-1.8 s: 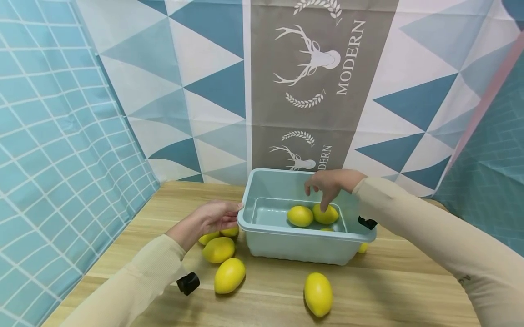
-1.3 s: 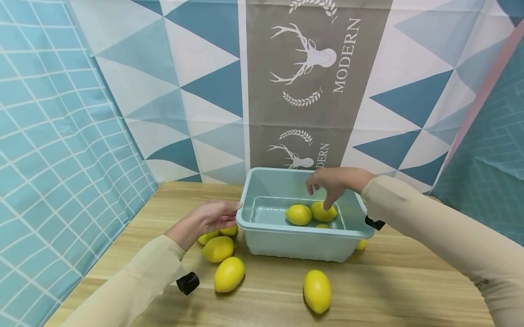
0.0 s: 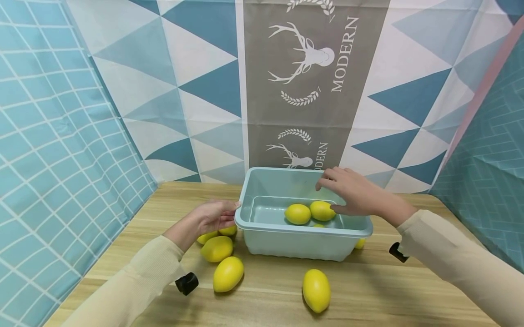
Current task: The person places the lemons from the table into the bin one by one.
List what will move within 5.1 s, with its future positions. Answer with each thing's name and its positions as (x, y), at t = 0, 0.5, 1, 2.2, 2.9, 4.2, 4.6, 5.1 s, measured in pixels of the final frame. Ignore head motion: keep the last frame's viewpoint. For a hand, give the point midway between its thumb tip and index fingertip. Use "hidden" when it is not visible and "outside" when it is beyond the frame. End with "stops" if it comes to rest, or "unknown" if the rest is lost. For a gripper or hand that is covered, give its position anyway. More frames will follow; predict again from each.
yellow lemon: (359, 243) (359, 243) (359, 243) (359, 243) (359, 243) (376, 242) (381, 242) (381, 244)
right hand: (321, 202) (330, 201) (345, 196) (374, 214) (360, 232) (367, 244) (371, 246) (373, 247)

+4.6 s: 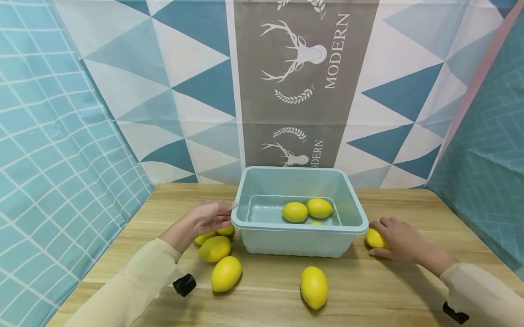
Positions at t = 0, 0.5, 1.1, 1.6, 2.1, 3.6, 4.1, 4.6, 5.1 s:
yellow lemon: (377, 238) (377, 240) (377, 241) (375, 241) (373, 243) (378, 233) (378, 223) (381, 219) (381, 214)
right hand: (367, 242) (370, 243) (369, 245) (368, 246) (365, 244) (369, 236) (372, 229) (375, 227) (376, 222)

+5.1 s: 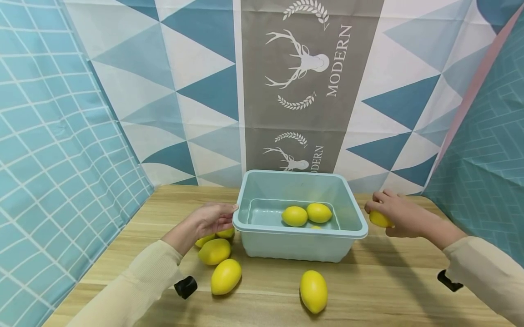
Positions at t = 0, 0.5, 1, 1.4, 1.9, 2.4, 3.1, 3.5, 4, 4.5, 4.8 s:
yellow lemon: (381, 218) (380, 211) (380, 205) (377, 202) (368, 198) (363, 191) (351, 188) (344, 186) (338, 177) (334, 171) (326, 170)
right hand: (375, 226) (374, 220) (374, 214) (371, 211) (365, 205) (361, 197) (352, 194) (345, 192) (331, 185) (315, 182) (307, 181)

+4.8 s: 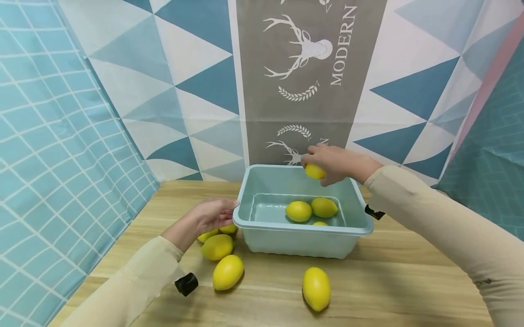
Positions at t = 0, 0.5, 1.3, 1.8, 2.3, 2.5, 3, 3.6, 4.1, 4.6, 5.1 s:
yellow lemon: (316, 170) (310, 171) (287, 193) (273, 223) stops
right hand: (310, 177) (299, 179) (287, 196) (288, 193) (294, 195) (296, 198) (302, 201) (308, 213) (312, 225) (312, 248) (308, 272)

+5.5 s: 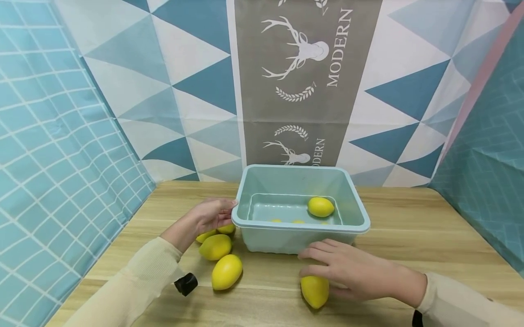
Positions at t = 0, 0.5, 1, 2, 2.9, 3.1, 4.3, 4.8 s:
yellow lemon: (314, 287) (314, 287) (315, 286) (314, 288) (318, 279) (318, 278) (319, 276) (321, 273)
right hand: (309, 287) (309, 296) (308, 297) (305, 304) (309, 294) (309, 293) (312, 289) (316, 285)

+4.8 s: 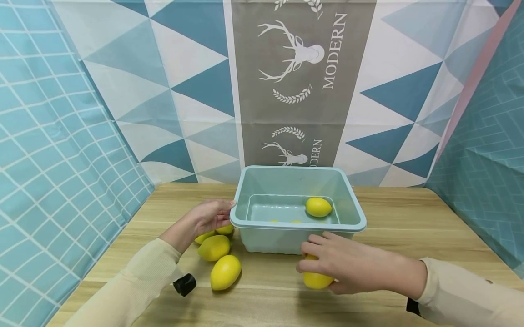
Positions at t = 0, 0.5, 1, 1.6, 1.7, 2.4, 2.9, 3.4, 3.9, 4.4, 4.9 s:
yellow lemon: (318, 272) (318, 261) (318, 251) (316, 235) (315, 232) (314, 218) (318, 205) (322, 190) (322, 185) (311, 181) (305, 179)
right hand: (314, 283) (313, 273) (317, 258) (314, 243) (313, 241) (310, 227) (313, 214) (318, 200) (316, 194) (306, 190) (300, 186)

